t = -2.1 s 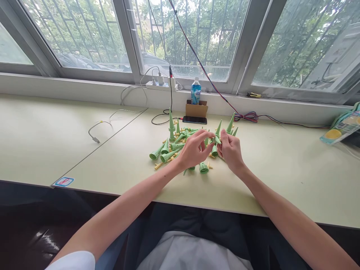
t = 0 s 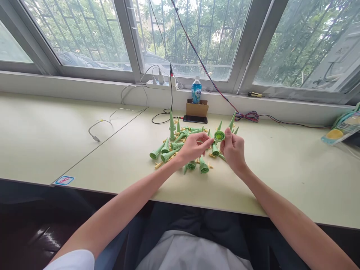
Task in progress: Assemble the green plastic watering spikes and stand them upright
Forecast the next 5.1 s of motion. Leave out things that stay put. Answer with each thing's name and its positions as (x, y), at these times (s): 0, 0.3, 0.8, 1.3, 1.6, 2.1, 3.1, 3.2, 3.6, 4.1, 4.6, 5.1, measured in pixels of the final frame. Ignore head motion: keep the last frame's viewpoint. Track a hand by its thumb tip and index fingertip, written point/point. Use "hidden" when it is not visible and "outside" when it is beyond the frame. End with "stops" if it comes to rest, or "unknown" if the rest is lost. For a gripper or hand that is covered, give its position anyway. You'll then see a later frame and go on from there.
green plastic watering spike: (219, 137) (214, 141) (214, 145) (212, 136) (212, 137) (212, 137) (212, 133) stops
left hand: (219, 140)/(212, 146) (212, 129)/(216, 152) (217, 138)/(213, 149) (220, 146)/(211, 148) (220, 150)/(213, 147) (218, 149)/(214, 147) (215, 139)/(213, 146) (216, 140)/(213, 147) (215, 141)/(212, 149) (214, 143)/(210, 151) (216, 138)/(211, 149) (216, 138)/(216, 144)
right hand: (227, 129)/(227, 147) (221, 133)/(222, 150) (218, 134)/(222, 150) (215, 134)/(223, 150) (214, 134)/(225, 150) (215, 134)/(224, 150) (208, 140)/(220, 152) (209, 140)/(220, 152) (209, 142)/(219, 154) (205, 144)/(217, 155) (205, 144)/(219, 155) (206, 144)/(216, 156)

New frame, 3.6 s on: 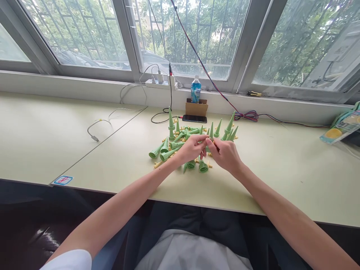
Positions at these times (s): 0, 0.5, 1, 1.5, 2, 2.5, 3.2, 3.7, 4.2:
left hand: (214, 140)/(212, 148) (213, 143)/(209, 150) (215, 137)/(210, 148) (215, 137)/(216, 143) (215, 139)/(210, 146) (214, 137)/(211, 145) (214, 135)/(212, 144) (213, 135)/(207, 139) (211, 146)/(207, 148)
right hand: (208, 141)/(219, 153) (204, 143)/(216, 154) (204, 143)/(219, 154) (205, 144)/(216, 156) (204, 145)/(213, 157) (205, 144)/(214, 157) (204, 144)/(216, 157) (221, 132)/(226, 147) (215, 137)/(217, 144)

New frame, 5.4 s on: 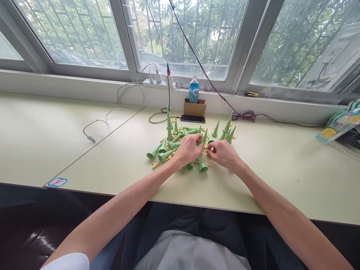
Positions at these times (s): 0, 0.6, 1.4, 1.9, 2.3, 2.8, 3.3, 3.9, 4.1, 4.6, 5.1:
green plastic watering spike: hidden hidden hidden hidden (196, 135) (196, 135) (196, 136) (197, 141) (198, 142) stops
small yellow valve: (206, 151) (206, 152) (206, 152) (205, 149) (205, 146) (204, 143) stops
left hand: (203, 143)/(199, 146) (204, 142)/(202, 142) (203, 144)/(199, 147) (202, 142)/(199, 146) (201, 139)/(196, 142) (200, 139)/(197, 137) stops
right hand: (209, 150)/(208, 155) (209, 154)/(211, 159) (209, 153)/(209, 156) (209, 152)/(209, 154) (208, 149)/(209, 151) (206, 142)/(206, 144) stops

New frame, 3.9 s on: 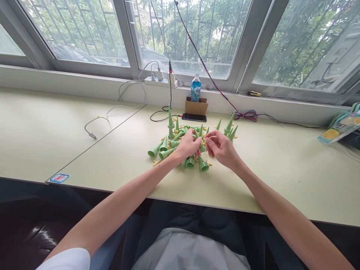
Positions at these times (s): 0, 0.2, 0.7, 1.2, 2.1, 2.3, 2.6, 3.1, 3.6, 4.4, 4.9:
left hand: (202, 138)/(199, 136) (202, 138)/(199, 136) (202, 137)/(199, 136) (202, 136)/(199, 136) (209, 136)/(204, 139) stops
right hand: (206, 138)/(207, 141) (206, 138)/(207, 141) (206, 139)/(207, 141) (206, 140)/(207, 141) (209, 137)/(210, 142) (209, 137)/(211, 143) (209, 136)/(213, 144) (209, 136)/(214, 145) (209, 137)/(211, 142) (208, 136)/(214, 146) (209, 135)/(217, 147)

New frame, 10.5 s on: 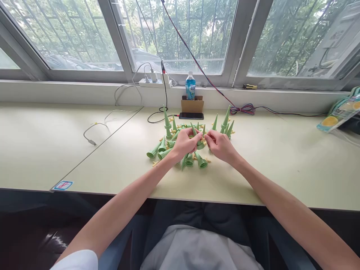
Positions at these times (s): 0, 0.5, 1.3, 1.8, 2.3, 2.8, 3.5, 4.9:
right hand: (205, 136)/(208, 143) (205, 134)/(212, 146) (205, 134)/(212, 146) (204, 135)/(212, 145) (205, 134)/(214, 145) (206, 134)/(216, 144) (207, 133)/(216, 144) (213, 126)/(217, 140)

